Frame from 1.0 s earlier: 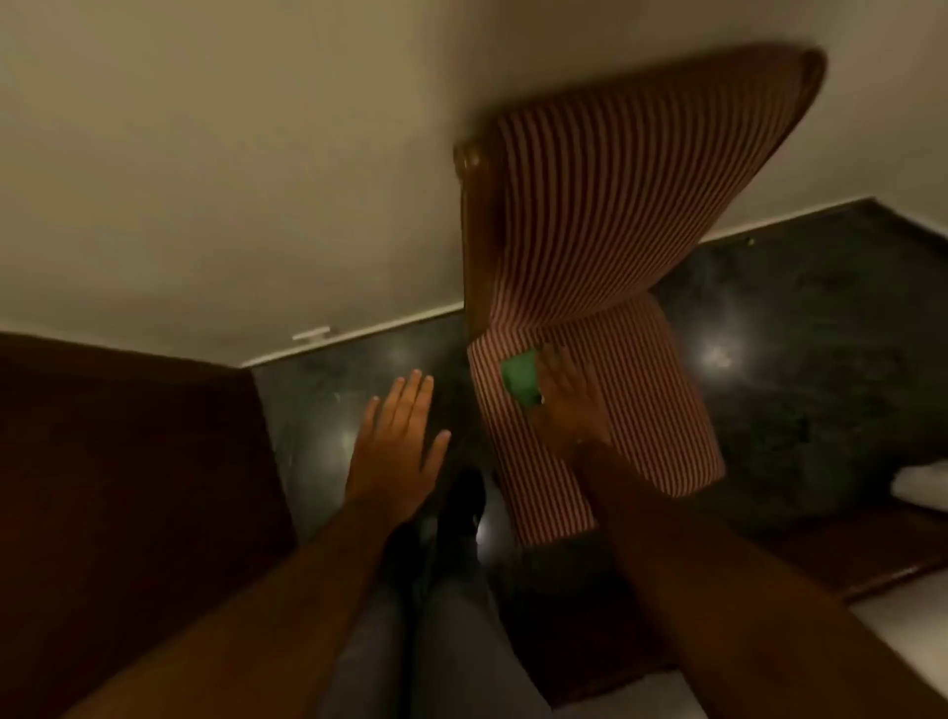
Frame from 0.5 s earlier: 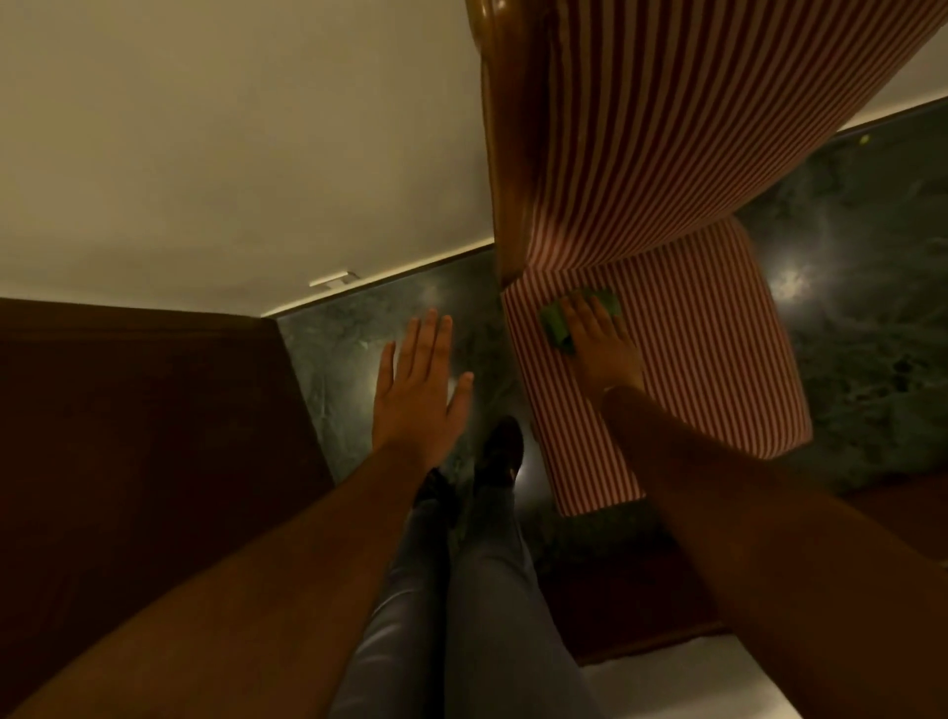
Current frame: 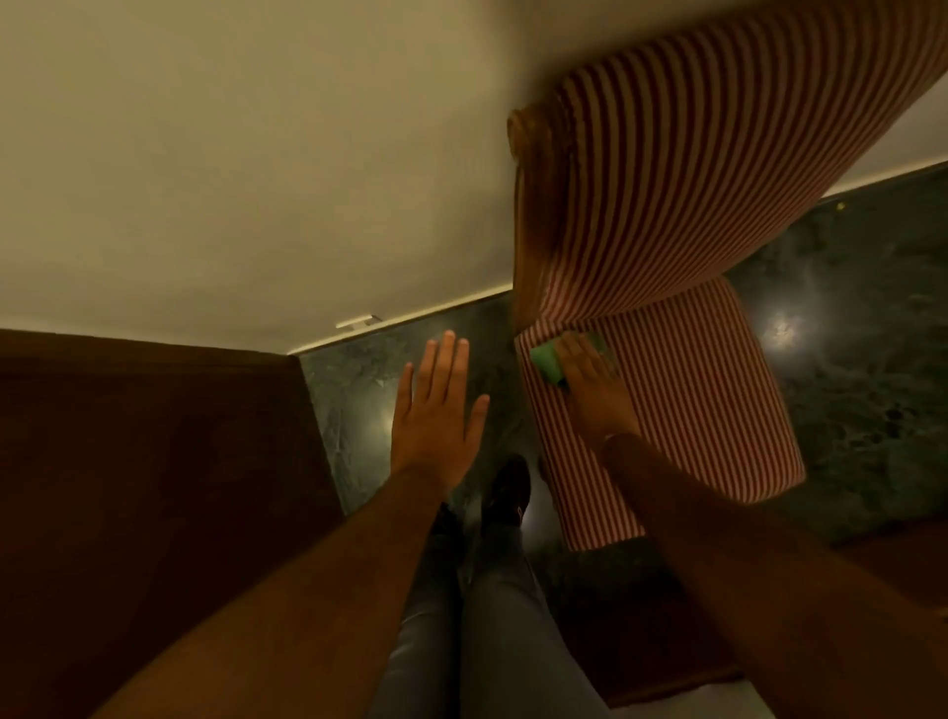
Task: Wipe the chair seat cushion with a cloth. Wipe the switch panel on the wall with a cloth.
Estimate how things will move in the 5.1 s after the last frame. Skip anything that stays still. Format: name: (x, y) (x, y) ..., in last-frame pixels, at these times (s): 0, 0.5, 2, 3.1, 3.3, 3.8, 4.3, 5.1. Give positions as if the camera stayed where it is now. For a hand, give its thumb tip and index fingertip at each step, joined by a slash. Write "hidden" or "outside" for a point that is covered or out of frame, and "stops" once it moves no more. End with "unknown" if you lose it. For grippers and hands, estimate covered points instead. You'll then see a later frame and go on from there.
green cloth: (569, 357) (482, 234) hidden hidden hidden hidden hidden hidden
left hand: (478, 390)/(455, 340) (268, 271)/(171, 143) unknown
right hand: (574, 384)/(566, 337) (487, 299)/(472, 199) unknown

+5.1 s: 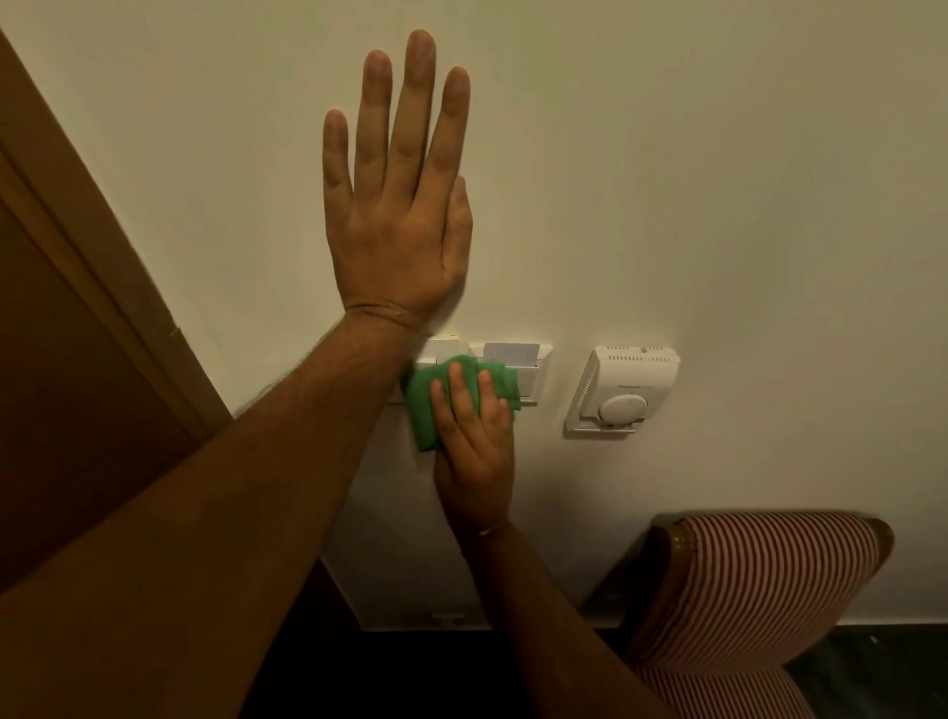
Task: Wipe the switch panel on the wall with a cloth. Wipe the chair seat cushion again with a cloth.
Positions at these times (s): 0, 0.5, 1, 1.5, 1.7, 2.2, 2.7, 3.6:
green cloth: (459, 397) (493, 396) (531, 404) (518, 417) (527, 417) (732, 285) (773, 570) (685, 718)
left hand: (442, 170)/(418, 67) (443, 174)/(423, 71) (440, 170)/(418, 72) (436, 168)/(407, 73) (439, 164)/(415, 63) (456, 249)/(413, 155) (683, 639)/(668, 570) outside/(600, 674)
right hand: (454, 418)/(447, 377) (494, 431)/(487, 375) (538, 430)/(541, 386) (526, 431)/(520, 396) (534, 441)/(528, 397) (711, 340)/(753, 260) (761, 613)/(760, 564) outside/(673, 692)

